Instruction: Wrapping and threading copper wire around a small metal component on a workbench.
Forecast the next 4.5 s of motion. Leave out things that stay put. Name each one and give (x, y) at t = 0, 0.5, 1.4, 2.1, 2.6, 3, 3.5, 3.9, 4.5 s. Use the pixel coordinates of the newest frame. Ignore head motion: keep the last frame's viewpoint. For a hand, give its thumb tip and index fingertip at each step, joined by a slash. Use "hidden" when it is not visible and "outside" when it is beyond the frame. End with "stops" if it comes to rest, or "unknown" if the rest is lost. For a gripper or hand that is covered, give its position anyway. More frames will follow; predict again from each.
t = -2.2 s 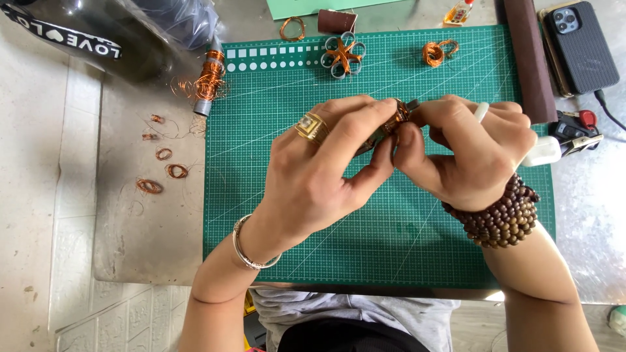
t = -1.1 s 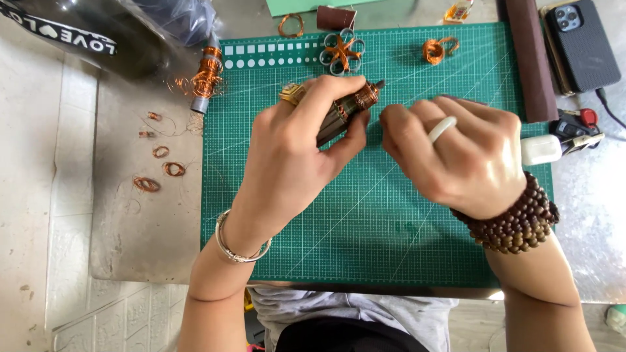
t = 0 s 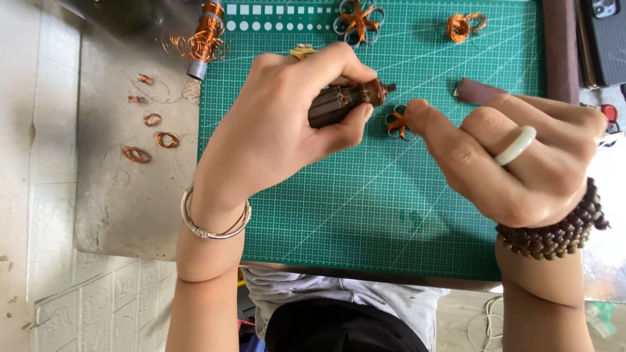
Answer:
small motor armature with copper windings: (335, 104) (354, 128) (311, 208) outside outside outside (303, 294) (300, 197) (302, 247)
thin copper wire strand: (399, 101) (422, 85) (436, 108) (358, 315) outside (396, 306) (389, 255) (393, 246) (381, 299)
left hand: (372, 104)/(363, 90) (400, 136)/(383, 116) (358, 211)/(352, 189) (350, 348)/(342, 326) outside outside (326, 276)/(325, 247) (328, 187)/(329, 172) (368, 325)/(373, 293)
right hand: (423, 107)/(415, 110) (453, 48)/(462, 60) (546, 36)/(535, 47) (361, 322)/(356, 312) outside (417, 287)/(412, 308) (406, 266)/(403, 260) (406, 251)/(402, 252) (388, 305)/(385, 304)

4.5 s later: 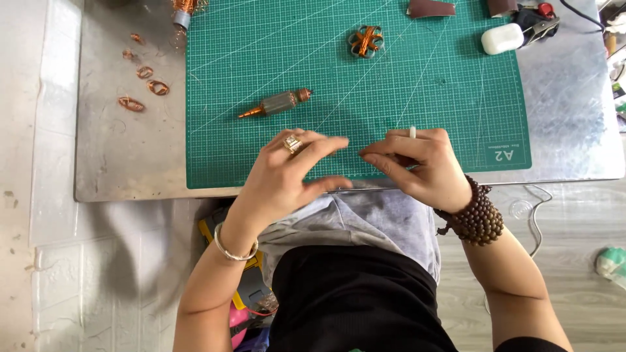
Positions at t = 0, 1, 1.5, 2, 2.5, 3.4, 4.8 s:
thin copper wire strand: (358, 152) (337, 146) (374, 146) (353, 135) (332, 141) (349, 162) (359, 181)
left hand: (350, 182)/(349, 144) (272, 152)/(275, 153) (363, 168)/(359, 135) (311, 135)/(315, 129) (316, 148)/(319, 140) (343, 162)/(349, 161) (342, 184)/(337, 184)
right hand: (365, 155)/(363, 156) (395, 139)/(391, 145) (379, 145)/(376, 146) (390, 134)/(389, 137) (379, 155)/(379, 109) (358, 159)/(354, 164) (375, 180)/(374, 177)

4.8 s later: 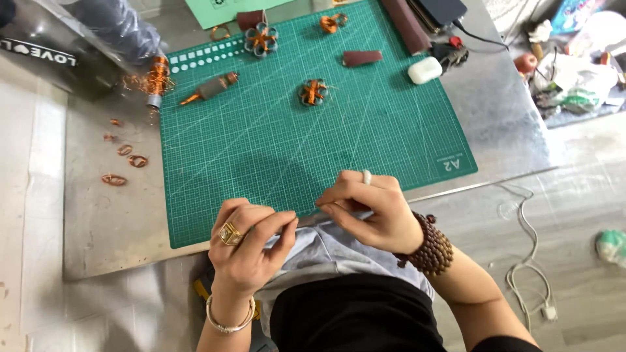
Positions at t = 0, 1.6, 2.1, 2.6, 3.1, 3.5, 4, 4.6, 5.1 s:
thin copper wire strand: (308, 210) hidden hidden hidden (276, 171) (292, 151) (294, 186) (290, 176) (309, 182)

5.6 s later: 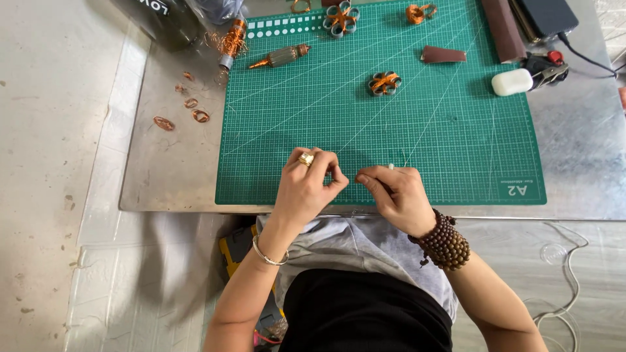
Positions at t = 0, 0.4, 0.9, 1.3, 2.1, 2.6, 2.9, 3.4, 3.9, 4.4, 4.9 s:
small motor armature with copper windings: (283, 57) (283, 57) (283, 57) (283, 57) (283, 57) (283, 57) (288, 53) (309, 108) (332, 194) (345, 201) (347, 202)
thin copper wire strand: (353, 179) (330, 167) (367, 177) (364, 180) (343, 185) (343, 163) (362, 140) (381, 159) (372, 196) (377, 197) (380, 197)
left hand: (335, 164)/(335, 166) (260, 145)/(261, 146) (331, 190)/(332, 172) (354, 182)/(356, 179) (334, 182)/(332, 178) (330, 165)/(332, 169) (297, 57)/(285, 33) (324, 112)/(326, 106) (350, 199)/(352, 169) (358, 209)/(362, 180) (363, 212)/(363, 182)
right hand: (362, 174)/(354, 180) (384, 176)/(375, 179) (377, 179)/(372, 178) (375, 179)/(369, 179) (374, 187)/(373, 141) (348, 167)/(347, 165) (366, 142)/(364, 143) (390, 161)/(387, 161) (381, 194)/(380, 196) (383, 191)/(390, 191) (385, 190)/(393, 191)

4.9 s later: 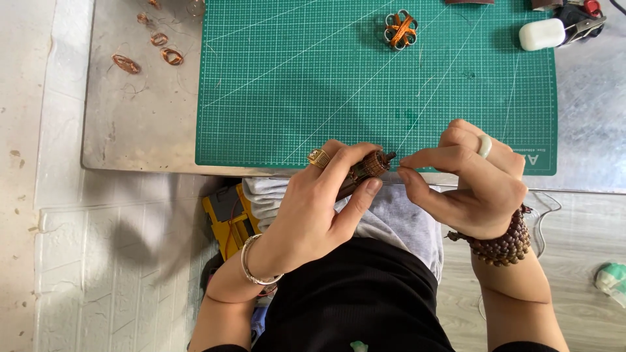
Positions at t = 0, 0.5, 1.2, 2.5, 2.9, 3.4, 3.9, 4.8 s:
small motor armature with copper windings: (358, 174) (340, 176) (357, 184) (370, 179) (373, 181) (377, 180) (380, 179) (376, 169)
thin copper wire strand: (394, 167) (392, 159) (383, 160) (396, 181) (395, 174) (397, 176) (396, 177) (390, 167)
left hand: (374, 185)/(375, 148) (381, 172)/(368, 157) (378, 168)/(378, 157) (375, 192)/(385, 152) (379, 192)/(386, 152) (388, 195)/(388, 154) (391, 185)/(385, 162) (380, 175)/(369, 173)
right hand: (401, 159)/(410, 162) (405, 154)/(414, 158) (402, 154)/(392, 159) (409, 178)/(410, 173) (400, 176)/(409, 169) (403, 178)/(412, 169) (401, 182)/(410, 175) (391, 174)/(405, 170)

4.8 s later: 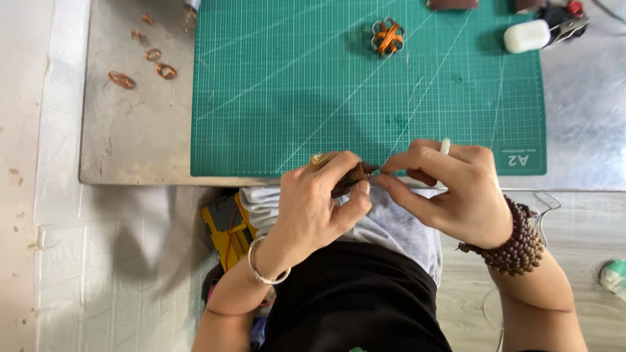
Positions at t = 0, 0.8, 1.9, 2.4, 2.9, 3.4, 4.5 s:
small motor armature with copper windings: (350, 179) (348, 176) (351, 174) (358, 172) (356, 171) (352, 175) (363, 198)
left hand: (365, 182)/(356, 180) (366, 178)/(360, 170) (367, 186)/(360, 167) (369, 182)/(358, 165) (367, 180)/(355, 167) (368, 181)/(353, 176) (376, 201)/(362, 189)

